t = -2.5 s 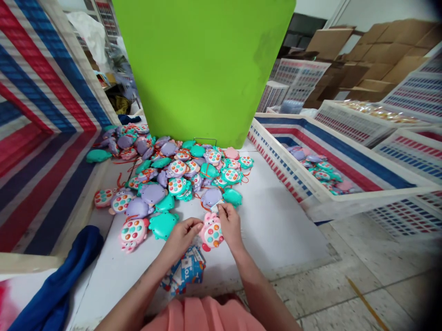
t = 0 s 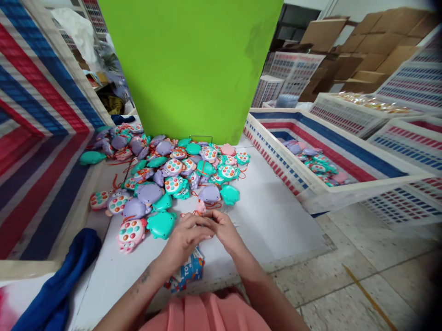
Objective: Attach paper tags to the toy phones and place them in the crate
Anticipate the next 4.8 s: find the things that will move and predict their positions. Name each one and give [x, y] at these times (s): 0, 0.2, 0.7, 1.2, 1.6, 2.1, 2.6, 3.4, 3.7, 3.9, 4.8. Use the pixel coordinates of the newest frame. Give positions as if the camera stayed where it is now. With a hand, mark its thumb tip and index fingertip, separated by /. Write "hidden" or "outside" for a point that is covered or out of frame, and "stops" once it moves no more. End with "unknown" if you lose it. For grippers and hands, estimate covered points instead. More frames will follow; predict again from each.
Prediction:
pink toy phone: [202, 210] [202, 215] [203, 217] [202, 219] [202, 221] [215, 214] [315, 154] hidden hidden hidden hidden
teal toy phone: [160, 224] [160, 224] [160, 224] [160, 224] [160, 224] [160, 224] [160, 224] [157, 220] [170, 224] [162, 217] [188, 227]
left hand: [207, 232]/[214, 233] [198, 219]/[198, 217] [193, 219]/[193, 217] [195, 222]/[196, 220] [197, 225]/[198, 224] [189, 221]/[192, 217] [196, 234]/[199, 232] [186, 217]/[188, 220] [171, 213]/[172, 215] [176, 227]/[177, 230] [189, 227]/[181, 216]
right hand: [202, 218]/[200, 217] [205, 217]/[202, 217] [202, 220]/[198, 223] [202, 221]/[199, 225] [201, 222]/[200, 229] [235, 188]/[234, 192] [274, 173]/[272, 167] [200, 224]/[196, 224] [202, 219]/[200, 220] [211, 208]/[212, 209] [197, 224]/[196, 223]

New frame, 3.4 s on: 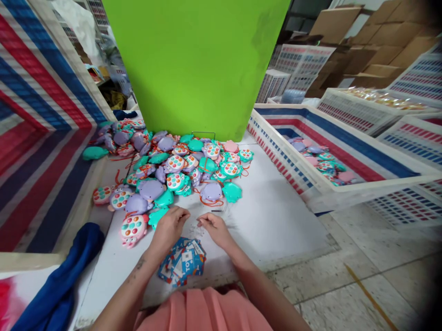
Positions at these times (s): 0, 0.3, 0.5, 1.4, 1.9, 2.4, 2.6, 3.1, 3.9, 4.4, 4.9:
teal toy phone: [157, 217] [171, 221] [163, 215] [189, 225] [190, 225] [191, 231] [191, 231] [192, 231] [192, 228] [187, 228] [188, 229]
left hand: [187, 214]/[189, 217] [172, 210]/[173, 211] [177, 224]/[178, 227] [190, 224]/[182, 213] [183, 210]/[178, 207] [193, 217]/[192, 203] [193, 217]/[194, 204] [194, 213]/[200, 208] [186, 259]/[193, 251] [178, 223]/[176, 218] [179, 222]/[177, 216]
right hand: [201, 221]/[197, 221] [203, 217]/[202, 217] [213, 206]/[213, 207] [198, 221]/[197, 220] [200, 217]/[199, 217] [198, 219]/[198, 214] [197, 219]/[199, 214] [197, 216]/[195, 213] [198, 215]/[195, 214] [191, 227]/[191, 233] [193, 231]/[192, 237]

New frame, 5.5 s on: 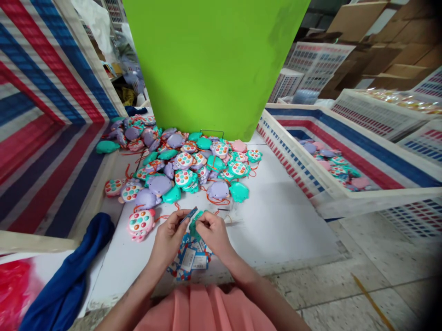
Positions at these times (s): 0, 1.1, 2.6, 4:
blue and white paper tag: [191, 214] [214, 250] stops
left hand: [190, 220]/[192, 213] [193, 221]/[193, 220] [203, 230]/[209, 230] [187, 217]/[190, 217]
right hand: [198, 222]/[198, 229] [196, 221]/[197, 226] [196, 216]/[197, 217] [195, 218]/[192, 222]

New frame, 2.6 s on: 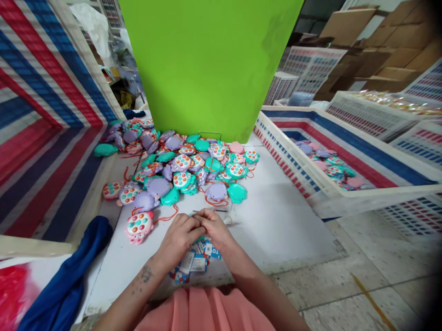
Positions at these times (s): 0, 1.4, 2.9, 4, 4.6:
blue and white paper tag: [213, 250] [213, 250] [213, 250] [215, 250] [200, 224]
left hand: [202, 231]/[207, 230] [185, 219]/[188, 218] [197, 227]/[200, 227] [215, 255]/[214, 244] [201, 226]/[203, 221]
right hand: [194, 217]/[196, 218] [193, 219]/[190, 223] [292, 177]/[296, 170] [226, 203]/[225, 202] [207, 225]/[204, 227]

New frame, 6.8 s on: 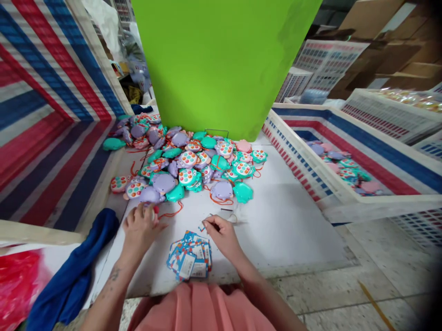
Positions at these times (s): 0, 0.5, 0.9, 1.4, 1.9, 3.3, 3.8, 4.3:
pink toy phone: [145, 216] [190, 219] [212, 226] [218, 228] [223, 229] [213, 235] [213, 233] [212, 230]
blue and white paper tag: [203, 226] [217, 197] [222, 198] [221, 202] [226, 204] hidden hidden hidden
left hand: [165, 220]/[157, 206] [191, 223]/[191, 209] [210, 242]/[213, 219] [205, 225]/[205, 229] [209, 219]/[209, 225] [215, 214]/[217, 214] [216, 234]/[226, 236] [208, 220]/[206, 214]
right hand: [205, 224]/[203, 228] [216, 204]/[213, 203] [224, 202]/[221, 201] [226, 200]/[223, 203] [231, 202]/[229, 205] [215, 218]/[214, 220] [213, 216]/[213, 218] [214, 216]/[212, 216]

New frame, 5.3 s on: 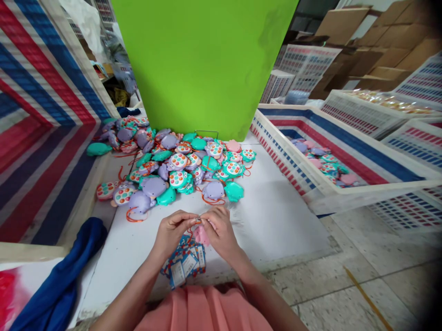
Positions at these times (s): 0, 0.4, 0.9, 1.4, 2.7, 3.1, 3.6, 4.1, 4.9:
pink toy phone: [202, 234] [202, 235] [202, 237] [201, 238] [350, 179] stops
left hand: [196, 221]/[198, 218] [196, 221]/[198, 219] [199, 221]/[197, 221] [198, 220]/[197, 220] [194, 223]/[198, 220] [195, 222]/[199, 221] [195, 221]/[200, 222] [192, 215]/[196, 216] [176, 275]/[184, 259]
right hand: [204, 220]/[200, 222] [204, 220]/[199, 223] [204, 221]/[200, 225] [203, 221]/[198, 224] [215, 206]/[209, 201] [201, 215]/[196, 208] [200, 215]/[195, 209] [198, 217]/[193, 211] [212, 207]/[213, 207]

